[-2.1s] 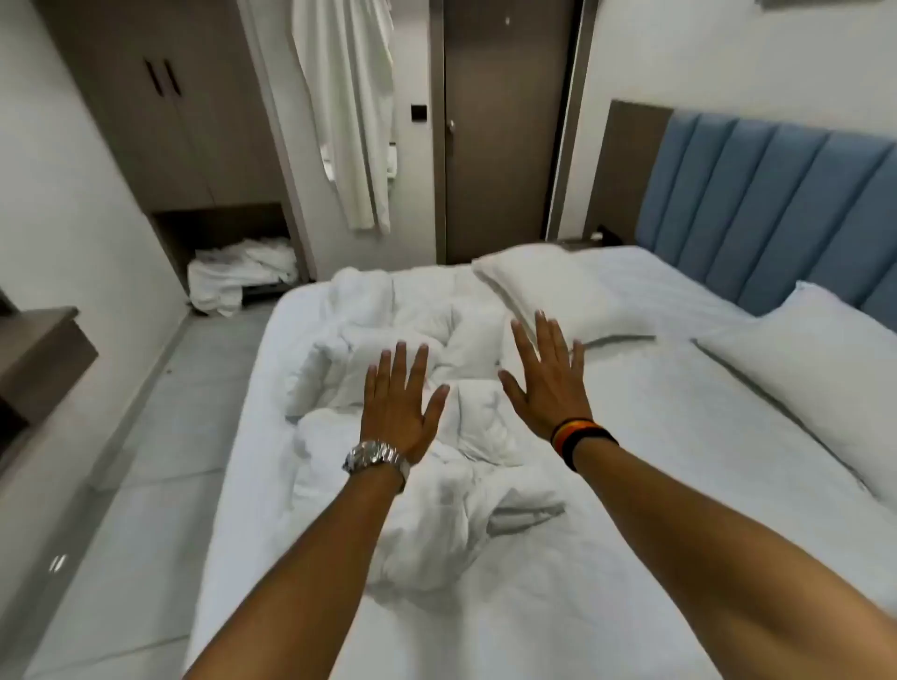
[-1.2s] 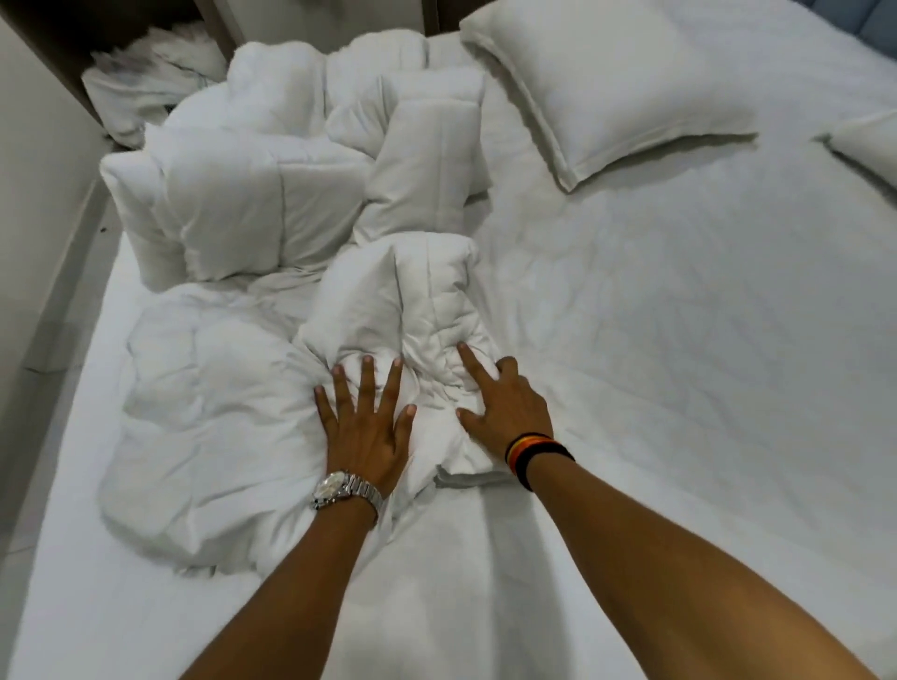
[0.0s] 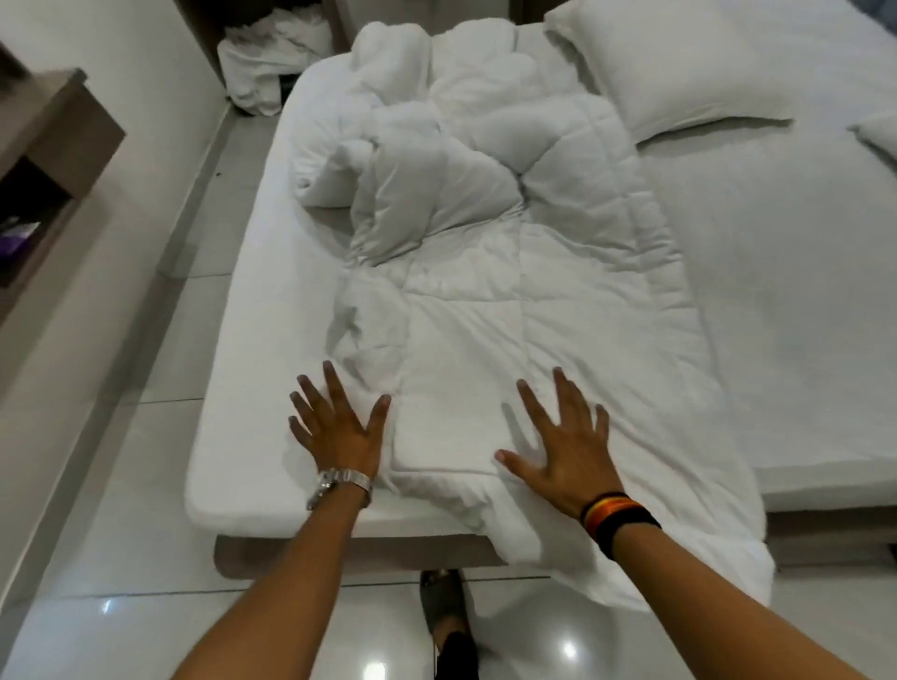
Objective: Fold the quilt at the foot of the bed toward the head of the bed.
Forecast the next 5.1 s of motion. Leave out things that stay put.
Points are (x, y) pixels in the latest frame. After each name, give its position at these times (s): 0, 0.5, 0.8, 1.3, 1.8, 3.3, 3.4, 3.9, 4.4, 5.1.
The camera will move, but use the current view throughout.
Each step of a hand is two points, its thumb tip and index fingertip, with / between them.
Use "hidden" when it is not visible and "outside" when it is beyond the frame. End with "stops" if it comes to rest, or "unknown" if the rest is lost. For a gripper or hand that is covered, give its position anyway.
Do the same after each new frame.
white quilt: (512, 280) (471, 272) (460, 327) (435, 305) (411, 275) (305, 183) (300, 170) (336, 133) (302, 81) (351, 55)
left hand: (386, 395)/(327, 367) (375, 388)/(332, 351) (280, 522)/(218, 487) (282, 427)/(238, 414) (325, 328)/(283, 312) (244, 203)/(224, 203) (238, 177)/(218, 185) (319, 130)/(305, 130) (269, 60)/(261, 79) (382, 57)/(366, 57)
right hand: (502, 451)/(527, 381) (416, 421)/(441, 363) (370, 535)/(393, 455) (356, 447)/(381, 390) (331, 369)/(361, 338) (271, 251)/(317, 247) (267, 218)/(307, 207) (293, 181)/(330, 174) (278, 92)/(311, 84) (326, 92)/(358, 91)

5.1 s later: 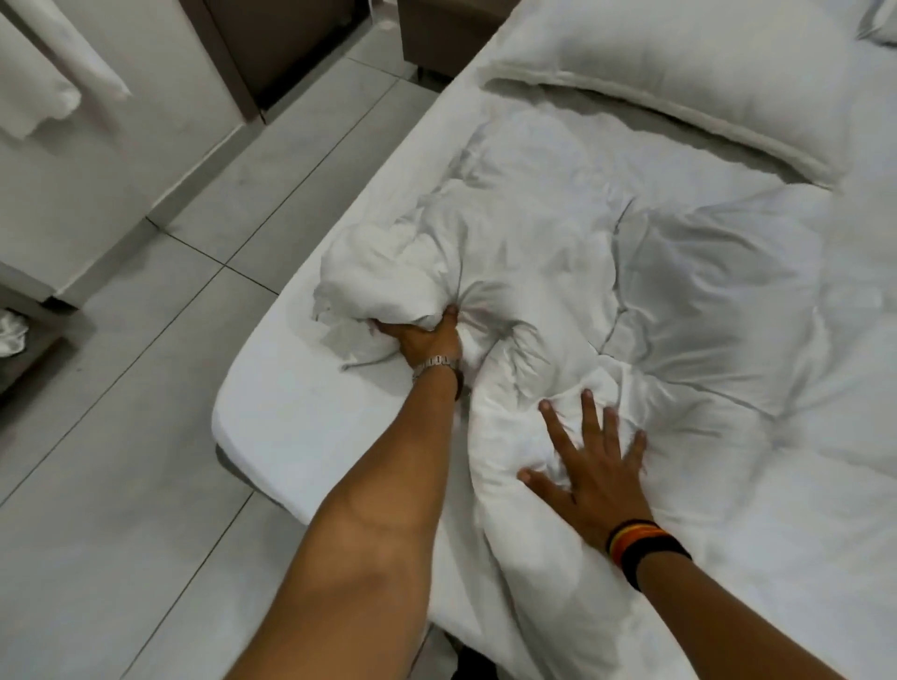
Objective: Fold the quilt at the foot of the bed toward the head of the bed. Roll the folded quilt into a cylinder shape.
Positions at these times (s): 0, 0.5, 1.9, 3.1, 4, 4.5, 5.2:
white quilt: (659, 393) (561, 395) (407, 276) (404, 219) (357, 262) (384, 283) (354, 242)
left hand: (462, 308)/(375, 322) (222, 320)/(116, 364) (326, 146)/(305, 115) (286, 233)/(335, 223) (213, 291)/(260, 305) (330, 183)/(349, 166) (317, 169)/(344, 151)
right hand: (527, 470)/(552, 405) (378, 402)/(418, 348) (332, 187)/(377, 170) (229, 289)/(244, 329) (146, 345)/(131, 412) (216, 329)/(172, 386) (199, 291)/(157, 354)

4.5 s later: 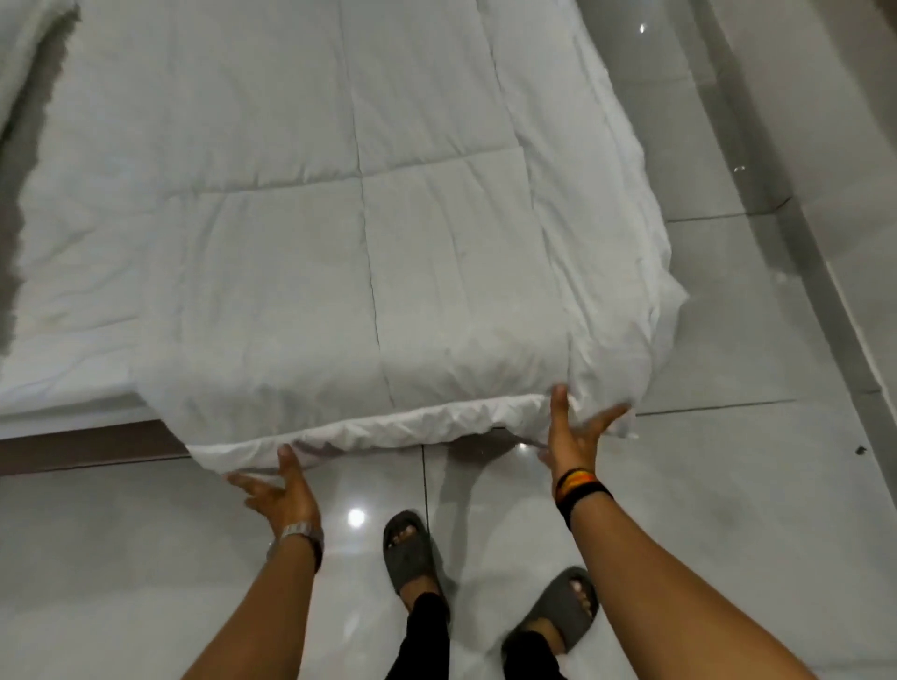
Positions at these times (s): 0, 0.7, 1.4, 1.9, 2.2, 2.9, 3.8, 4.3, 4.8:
white quilt: (399, 210) (387, 201) outside (337, 3) (324, 8) (264, 157) outside outside (217, 280)
left hand: (281, 441)/(229, 473) (281, 419)/(218, 452) (159, 2)/outside (246, 124)/(176, 193) (246, 173)/(173, 206) (86, 427)/outside (164, 73)/(91, 152) (169, 122)/(61, 152) (18, 447)/outside
right hand: (554, 382)/(632, 397) (542, 382)/(628, 399) outside (481, 95)/(583, 88) (487, 129)/(570, 99) (525, 354)/(671, 300) (416, 38)/(521, 79) (409, 89)/(512, 76) (404, 401)/(557, 383)

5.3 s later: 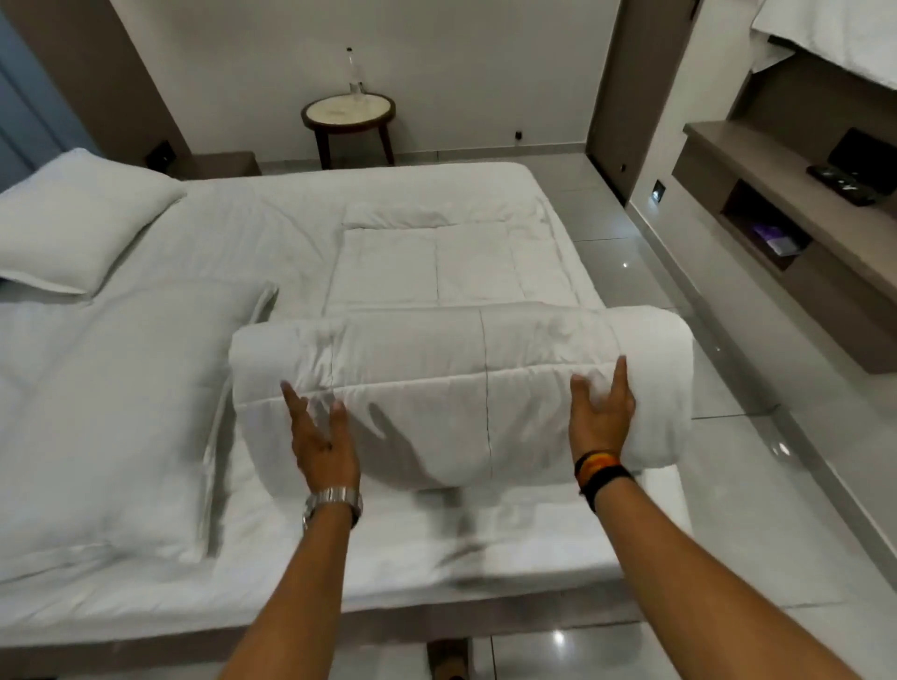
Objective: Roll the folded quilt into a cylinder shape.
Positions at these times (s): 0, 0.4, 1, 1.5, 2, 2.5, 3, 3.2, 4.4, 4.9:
white quilt: (462, 379) (437, 300) (441, 336) (492, 582) (438, 333) (421, 266) (418, 265) (418, 267) (399, 261) (410, 201)
left hand: (338, 397)/(279, 384) (374, 369)/(315, 405) (368, 416)/(299, 437) (352, 538)/(232, 571) (406, 394)/(373, 367) (419, 343)/(403, 318) (420, 310)/(412, 288) (422, 310)/(412, 290) (439, 308)/(379, 334) (330, 241)/(275, 235)
right hand: (571, 379)/(618, 363) (523, 346)/(591, 367) (526, 394)/(591, 393) (595, 492)/(684, 484) (516, 375)/(555, 345) (502, 333)/(523, 309) (467, 290)/(479, 265) (465, 289)/(478, 269) (413, 258)/(424, 255) (426, 167)/(433, 152)

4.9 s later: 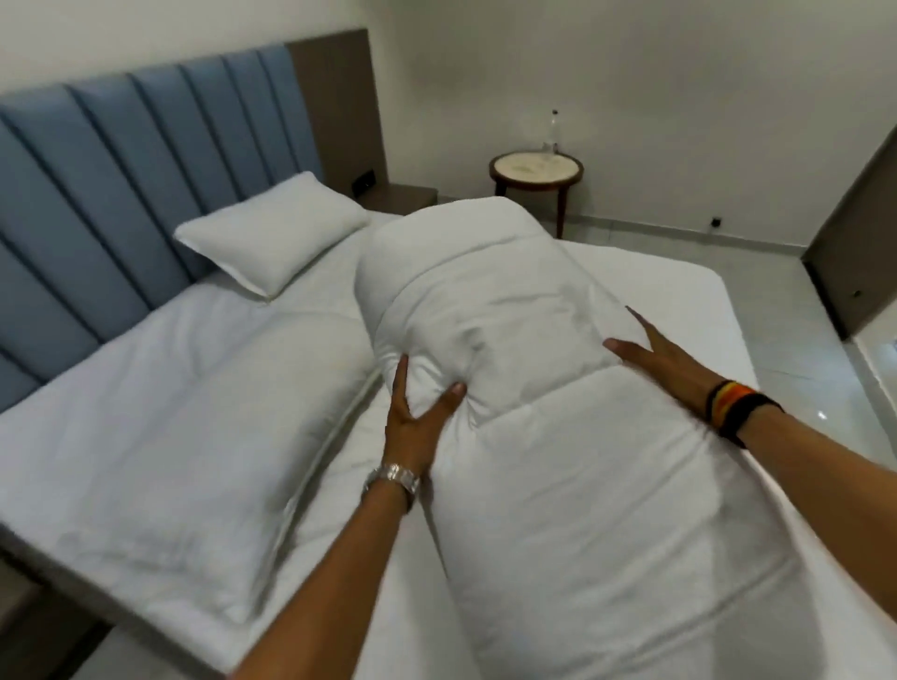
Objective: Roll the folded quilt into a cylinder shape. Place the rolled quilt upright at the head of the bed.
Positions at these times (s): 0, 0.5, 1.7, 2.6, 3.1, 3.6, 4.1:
white quilt: (575, 449) (113, 358) outside (5, 301) stops
white striped pillow: (231, 456) (231, 456) (231, 456) (359, 493) (307, 407) (206, 369) (204, 387)
left hand: (464, 388)/(412, 355) (174, 287)/(173, 260) (75, 341)/(87, 323) (171, 390)/(180, 378) (112, 259)/(127, 247) (3, 266)/(18, 265) outside/(0, 261)
right hand: (605, 337)/(618, 304) (283, 320)/(346, 309) (93, 331)/(121, 315) (245, 410)/(300, 422) (191, 320)/(241, 328) (65, 289)/(112, 302) (41, 285)/(96, 283)

